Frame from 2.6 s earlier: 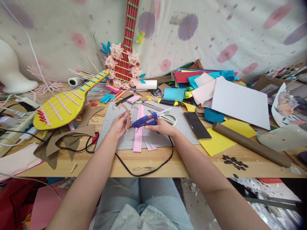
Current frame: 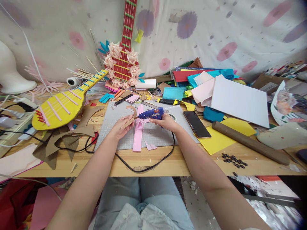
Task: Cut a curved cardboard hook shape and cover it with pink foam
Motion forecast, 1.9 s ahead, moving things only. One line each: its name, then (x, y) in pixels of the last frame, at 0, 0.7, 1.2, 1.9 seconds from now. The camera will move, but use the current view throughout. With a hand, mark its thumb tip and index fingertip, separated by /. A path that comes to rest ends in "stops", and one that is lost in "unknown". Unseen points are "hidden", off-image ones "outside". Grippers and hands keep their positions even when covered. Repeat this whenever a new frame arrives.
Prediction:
curved cardboard hook piece: (135, 114) (137, 115) (140, 117) (141, 118)
left hand: (133, 117)/(134, 116) (135, 120)/(137, 118) (138, 122)/(139, 122) (139, 123)/(140, 122)
right hand: (150, 120)/(152, 121) (153, 117)/(155, 118) (153, 115)/(156, 117) (149, 115)/(150, 114)

